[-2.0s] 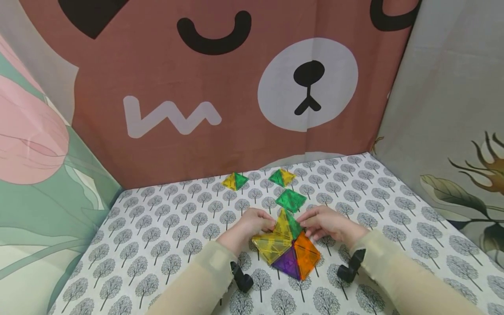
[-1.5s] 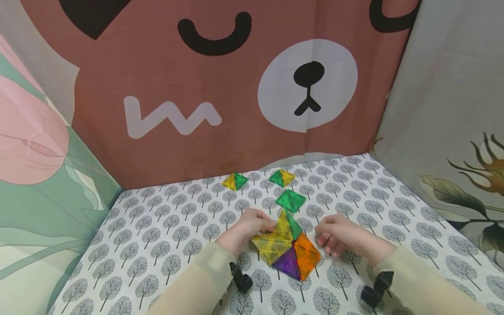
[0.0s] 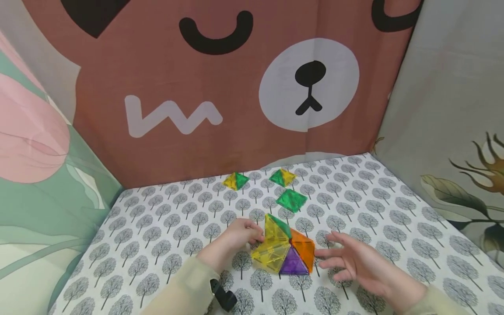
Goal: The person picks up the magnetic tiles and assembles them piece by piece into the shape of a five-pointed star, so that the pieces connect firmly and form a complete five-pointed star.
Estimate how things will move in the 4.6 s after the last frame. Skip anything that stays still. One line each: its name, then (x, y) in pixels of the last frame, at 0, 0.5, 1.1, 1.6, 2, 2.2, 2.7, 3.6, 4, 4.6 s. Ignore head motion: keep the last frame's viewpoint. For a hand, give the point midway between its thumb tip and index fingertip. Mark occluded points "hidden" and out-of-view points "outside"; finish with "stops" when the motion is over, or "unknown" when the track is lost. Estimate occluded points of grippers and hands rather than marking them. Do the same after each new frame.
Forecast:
green magnetic tile pair: (291, 200) (291, 200) (291, 200) (291, 200) (289, 201) (284, 201) (275, 202) (273, 213) (273, 215) (278, 214)
left hand: (265, 235) (257, 248) (256, 254) (241, 225) (246, 207) (250, 204) (253, 199) (261, 210) (261, 212) (266, 212)
right hand: (332, 234) (323, 220) (320, 219) (327, 199) (312, 187) (307, 187) (298, 188) (292, 206) (289, 208) (294, 209)

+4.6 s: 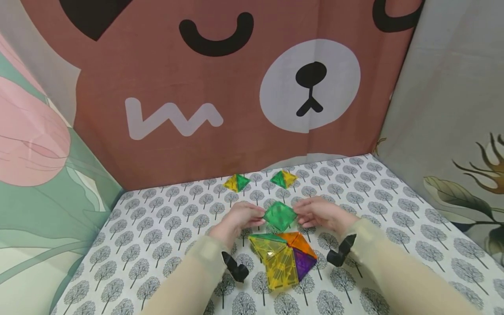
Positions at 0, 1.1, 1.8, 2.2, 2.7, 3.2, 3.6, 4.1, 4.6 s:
green magnetic tile pair: (280, 216) (287, 225) (286, 226) (285, 227) (285, 227) (285, 227) (282, 227) (269, 229) (260, 239)
left hand: (267, 214) (274, 225) (275, 227) (276, 227) (276, 227) (275, 227) (273, 228) (259, 236) (250, 247)
right hand: (296, 211) (302, 222) (300, 223) (298, 223) (321, 237) (336, 261) (332, 261) (325, 237) (314, 218)

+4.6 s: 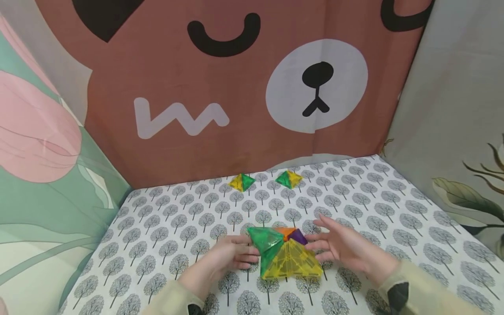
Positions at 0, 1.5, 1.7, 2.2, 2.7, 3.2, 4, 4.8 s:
yellow and green magnetic tile pair: (243, 182) (243, 182) (243, 182) (242, 181) (243, 184) (254, 203) (263, 218) (268, 212)
left hand: (255, 246) (225, 192) (226, 188) (227, 182) (229, 185) (235, 200) (252, 215) (257, 211)
right hand: (320, 218) (274, 183) (266, 178) (262, 171) (262, 174) (277, 185) (284, 206) (283, 207)

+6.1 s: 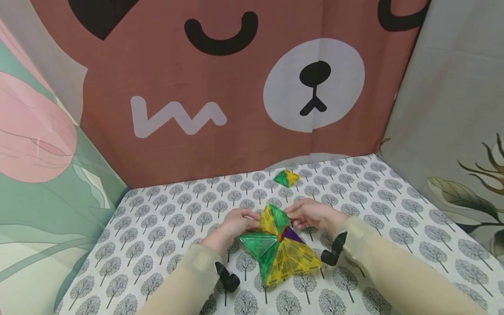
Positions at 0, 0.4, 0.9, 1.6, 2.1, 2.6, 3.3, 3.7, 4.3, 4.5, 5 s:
green magnetic tile pair: (257, 244) (257, 244) (257, 244) (257, 244) (257, 244) (256, 246) (263, 254) (268, 255) stops
yellow and green magnetic tile pair: (273, 220) (273, 221) (273, 221) (273, 222) (273, 222) (269, 222) (255, 230) (255, 234) stops
left hand: (262, 222) (264, 225) (263, 225) (264, 225) (263, 224) (260, 226) (248, 239) (249, 245) (243, 242) (236, 232) (232, 207)
right hand: (288, 215) (287, 217) (286, 219) (299, 223) (326, 254) (326, 251) (323, 226) (321, 221) (326, 213) (324, 201) (305, 174)

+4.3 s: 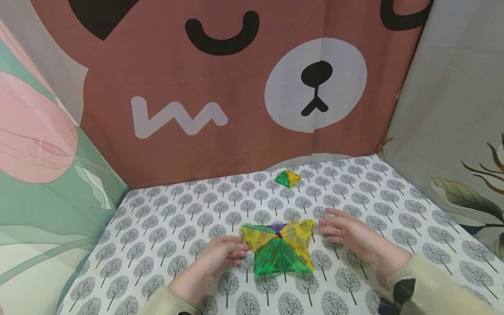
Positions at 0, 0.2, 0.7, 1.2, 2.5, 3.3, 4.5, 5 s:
yellow and green magnetic tile pair: (288, 179) (288, 179) (288, 179) (283, 179) (269, 205) (268, 208) (273, 213) (274, 214)
left hand: (244, 243) (237, 233) (233, 208) (240, 198) (253, 200) (258, 207) (262, 212) (266, 215)
right hand: (328, 214) (326, 202) (306, 175) (294, 182) (284, 197) (284, 201) (289, 210) (289, 213)

